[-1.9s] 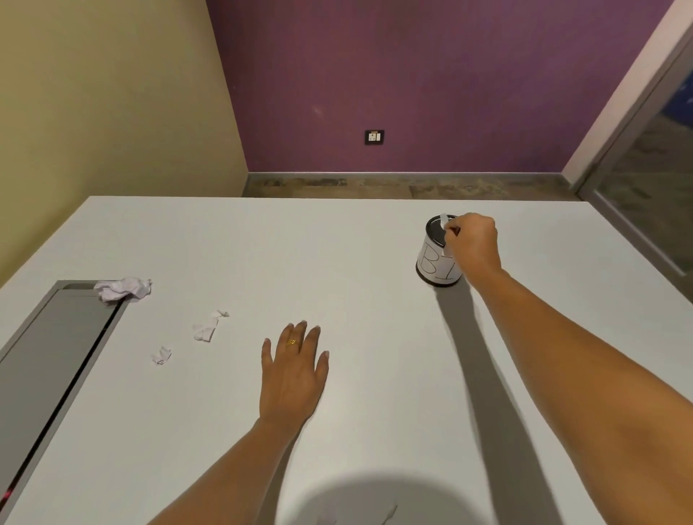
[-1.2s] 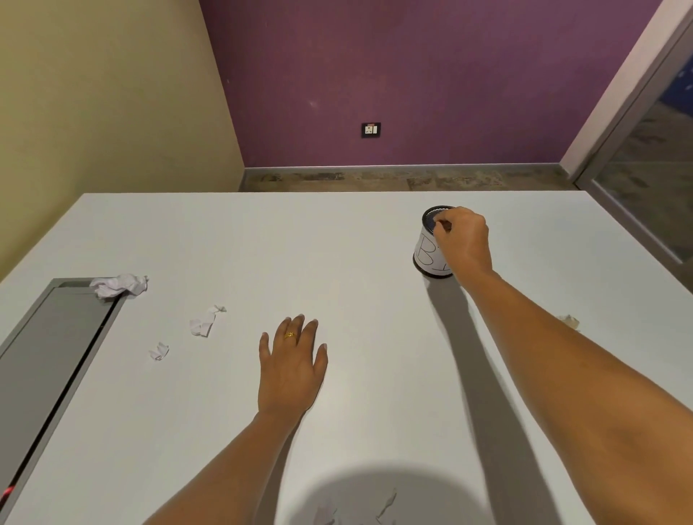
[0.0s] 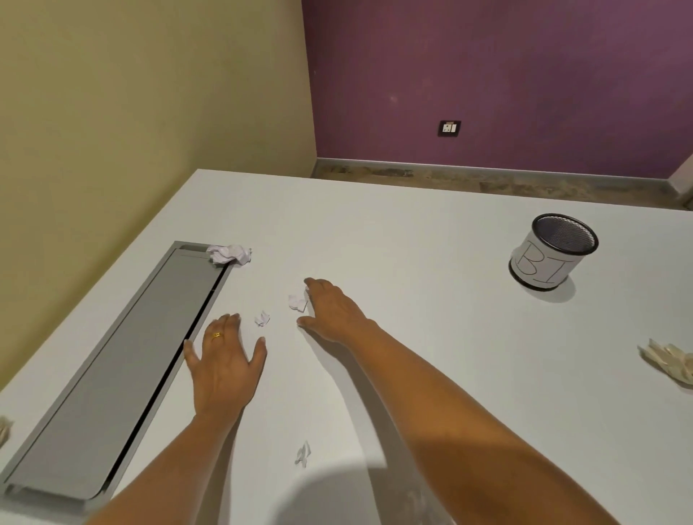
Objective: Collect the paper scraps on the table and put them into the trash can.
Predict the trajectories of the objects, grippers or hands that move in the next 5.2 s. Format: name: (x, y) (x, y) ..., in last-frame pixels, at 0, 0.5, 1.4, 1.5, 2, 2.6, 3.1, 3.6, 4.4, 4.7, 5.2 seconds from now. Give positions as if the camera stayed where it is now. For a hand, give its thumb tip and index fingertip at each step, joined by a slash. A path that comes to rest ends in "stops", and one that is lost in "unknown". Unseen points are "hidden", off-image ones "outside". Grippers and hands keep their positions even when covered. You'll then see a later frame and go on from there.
white paper scrap with a twisted tail: (298, 303) (297, 308) (351, 325) (374, 320) (527, 225) hidden hidden hidden hidden hidden hidden
small folded white paper scrap: (303, 454) (303, 454) (303, 454) (303, 454) (303, 454) (303, 454) (303, 454) (303, 454) (456, 371) (508, 343) (584, 230)
left hand: (259, 338)/(234, 320) (258, 338)/(235, 320) (276, 343)/(265, 327) (308, 343)/(299, 326) (362, 345)/(350, 328) (363, 346)/(351, 327) (343, 349)/(345, 329) (259, 347)/(266, 319) (305, 395)/(312, 401) (410, 312)/(423, 311) (543, 221)/(557, 219)
right hand: (298, 317)/(308, 278) (316, 305)/(315, 313) (374, 325)/(374, 340) (394, 320)/(396, 338) (537, 232)/(524, 249) (567, 233)/(565, 227) (439, 298)/(426, 292) (292, 444)/(286, 420) (416, 427)/(421, 441) (512, 341)/(490, 332) (590, 231)/(583, 219)

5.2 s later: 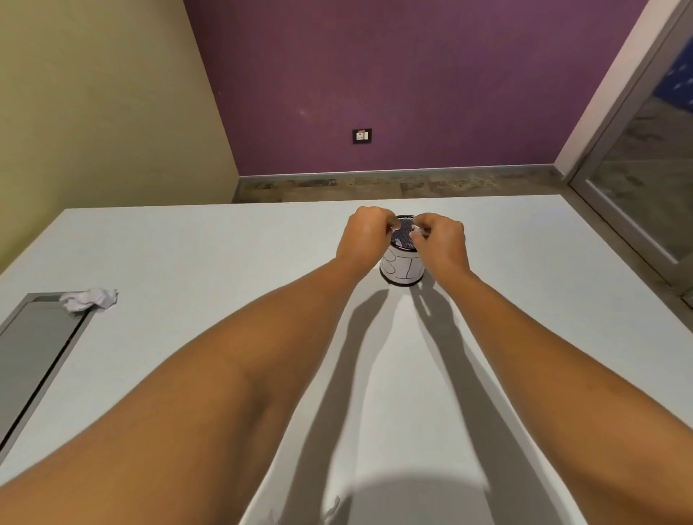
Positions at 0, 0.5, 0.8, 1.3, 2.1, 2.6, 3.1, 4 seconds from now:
flat torn white paper scrap: outside outside outside outside outside outside (368, 400) hidden
left hand: (380, 226)/(394, 222) (371, 242)/(387, 234) (333, 315)/(350, 306) outside/(246, 505) outside outside/(233, 510) (306, 414)/(302, 393) (307, 380)/(306, 355)
right hand: (420, 229)/(417, 219) (425, 240)/(418, 229) (393, 309)/(387, 305) outside outside outside (384, 404)/(375, 395) (417, 224)/(425, 218)

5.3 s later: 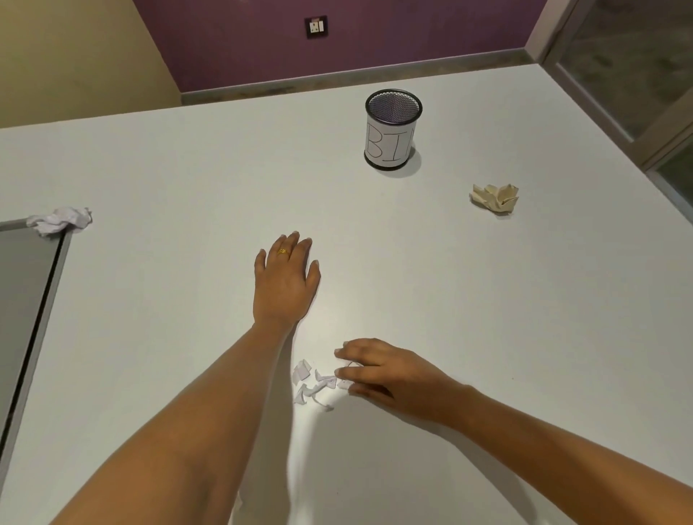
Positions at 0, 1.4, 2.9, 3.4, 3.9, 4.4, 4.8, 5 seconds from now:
white paper scrap with a long thin tail: (345, 382) (376, 105) hidden hidden hidden hidden hidden hidden
twisted white paper scrap: (316, 389) (316, 389) (316, 389) (308, 392) (342, 288) (380, 117) hidden hidden
right hand: (349, 381)/(337, 371) (388, 108)/(381, 106) (304, 387)/(306, 375) (320, 387)/(315, 386) (361, 286)/(357, 282) (398, 121)/(392, 118) (402, 99)/(409, 89) (401, 102)/(409, 84)

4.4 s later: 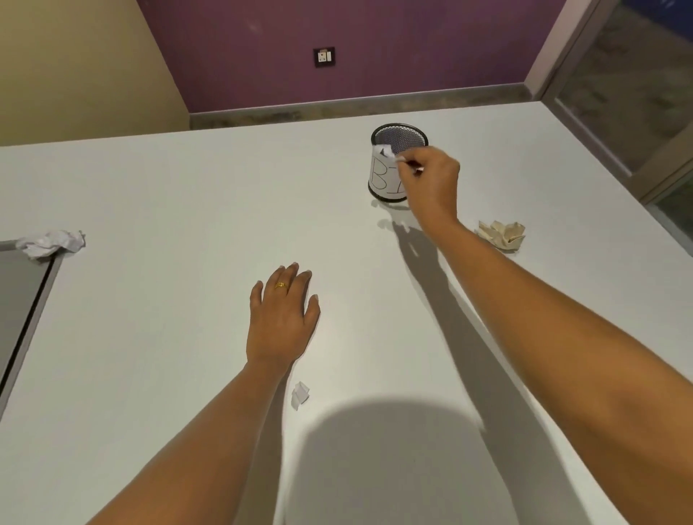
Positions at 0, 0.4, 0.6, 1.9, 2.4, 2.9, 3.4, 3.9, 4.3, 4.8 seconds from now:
small squarish white paper scrap: (300, 395) (300, 395) (300, 395) hidden (391, 138) hidden hidden hidden hidden hidden
left hand: (312, 296)/(305, 275) (313, 296)/(306, 276) (314, 296)/(306, 276) (314, 294)/(306, 275) (313, 296)/(306, 275) (313, 296)/(306, 276) (311, 306)/(304, 284) (296, 435)/(285, 389) outside outside
right hand: (404, 158)/(398, 155) (408, 136)/(415, 126) (407, 139)/(416, 121) (327, 327)/(319, 321) (394, 138)/(389, 139) (401, 143)/(389, 138) (376, 293)/(367, 280) (342, 415)/(342, 380) (305, 503)/(306, 445) outside

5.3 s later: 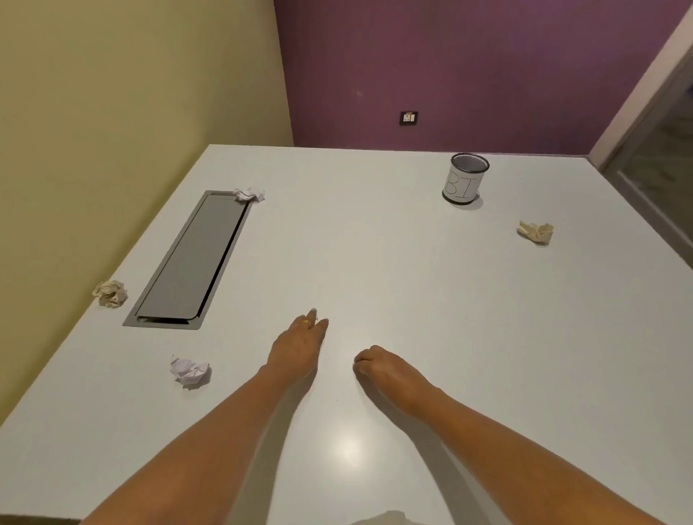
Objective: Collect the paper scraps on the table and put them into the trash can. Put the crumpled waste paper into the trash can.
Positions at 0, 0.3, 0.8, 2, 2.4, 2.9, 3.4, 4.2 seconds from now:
small creased white paper scrap: (347, 294) (367, 279) (396, 257) hidden hidden hidden hidden hidden
crumpled beige paper: (536, 232) (536, 232) (536, 232) (536, 232) (536, 232) (536, 232) (517, 229) (498, 203)
left hand: (310, 335)/(323, 312) (316, 329)/(318, 334) (385, 253)/(389, 255) (454, 159)/(465, 151) (445, 192)/(449, 185) (436, 225)/(429, 213) (436, 226)/(429, 214) (441, 222)/(428, 217)
right hand: (367, 371)/(366, 374) (413, 344)/(408, 349) (457, 252)/(448, 253) (486, 154)/(482, 142) (504, 188)/(497, 179) (511, 230)/(518, 224) (509, 221)/(516, 226) (514, 174)/(498, 198)

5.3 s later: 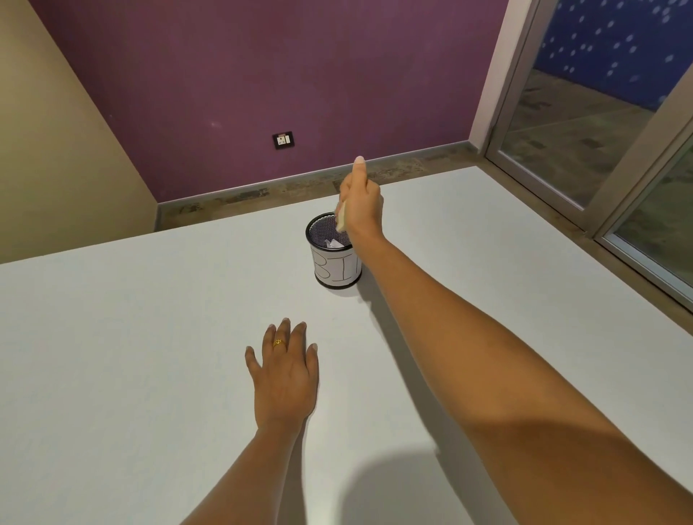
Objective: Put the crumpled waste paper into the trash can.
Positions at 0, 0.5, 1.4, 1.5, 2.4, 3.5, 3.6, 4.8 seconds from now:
crumpled beige paper: (342, 217) (344, 242) stops
crumpled white paper: outside outside outside outside outside (1, 419) (19, 415) (308, 298)
left hand: (310, 346)/(302, 328) (310, 346)/(302, 328) (235, 415)/(231, 380) (185, 439)/(187, 403) outside outside outside (228, 383)/(200, 364)
right hand: (359, 159)/(344, 199) (362, 170)/(335, 198) (290, 381)/(295, 358) (268, 393)/(276, 365) (13, 461)/(17, 408) outside outside (271, 284)/(289, 315)

